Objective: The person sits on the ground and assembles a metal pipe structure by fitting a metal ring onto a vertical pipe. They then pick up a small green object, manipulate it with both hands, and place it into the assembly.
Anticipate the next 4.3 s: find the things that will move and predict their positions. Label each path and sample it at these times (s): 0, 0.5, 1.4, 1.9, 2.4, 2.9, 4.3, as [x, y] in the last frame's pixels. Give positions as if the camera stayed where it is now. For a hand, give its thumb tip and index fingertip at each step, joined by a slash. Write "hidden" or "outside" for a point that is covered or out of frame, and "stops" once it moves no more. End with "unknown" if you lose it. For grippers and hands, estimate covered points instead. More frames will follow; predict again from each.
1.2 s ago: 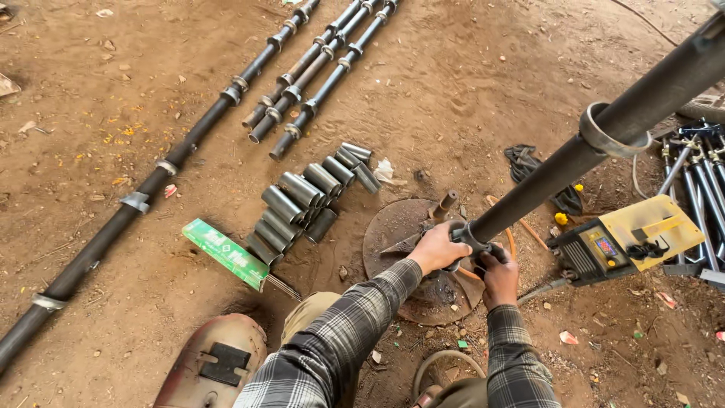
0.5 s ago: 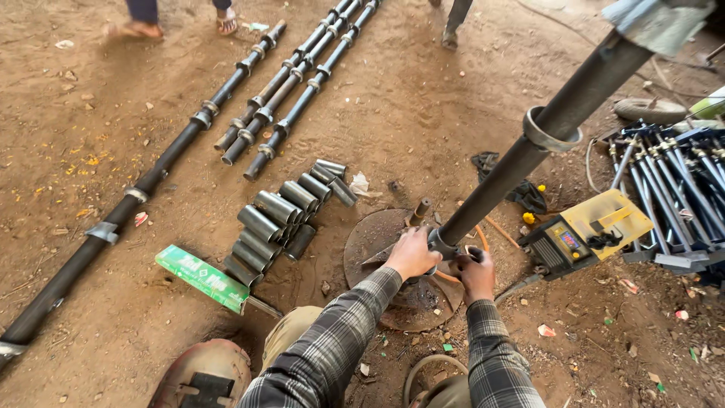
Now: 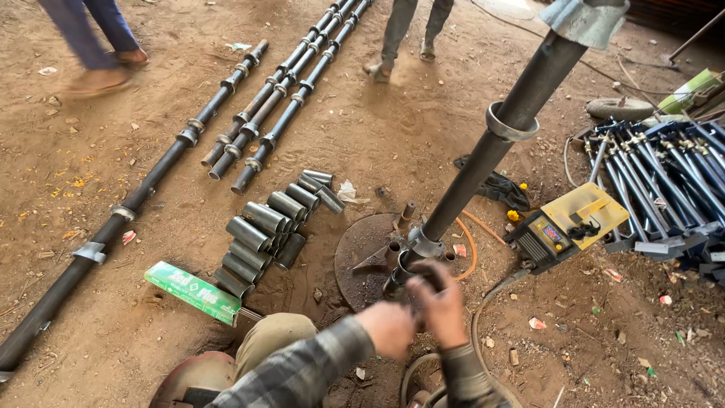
dark metal ring: [428, 279] [382, 301] [384, 297] [386, 291] [386, 287] [443, 269] [437, 252]
left hand: [400, 347]/[396, 336] [417, 380]/[418, 381] [407, 367]/[406, 365] [401, 344]/[405, 342] [406, 339]/[408, 338] [420, 304]/[417, 286] [434, 260]/[439, 248]
right hand: [413, 282]/[414, 268] [369, 313]/[370, 288] [375, 306]/[377, 287] [376, 297]/[379, 280] [377, 293]/[383, 278] [435, 263]/[439, 254] [441, 250]/[432, 242]

